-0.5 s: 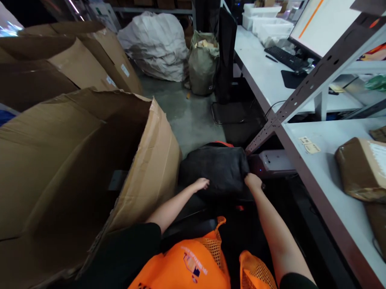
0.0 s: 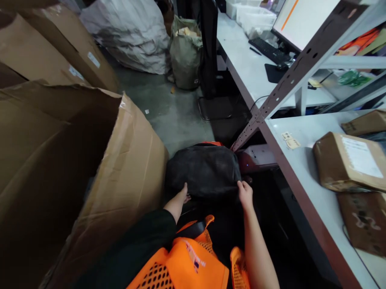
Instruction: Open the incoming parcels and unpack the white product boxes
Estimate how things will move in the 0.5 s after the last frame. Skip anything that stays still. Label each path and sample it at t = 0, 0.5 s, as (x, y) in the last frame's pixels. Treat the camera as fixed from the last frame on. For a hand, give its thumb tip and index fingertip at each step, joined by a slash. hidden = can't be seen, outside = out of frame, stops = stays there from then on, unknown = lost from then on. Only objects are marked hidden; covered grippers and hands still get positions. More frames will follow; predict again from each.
right hand: (235, 180)/(237, 188) (242, 179)/(243, 183)

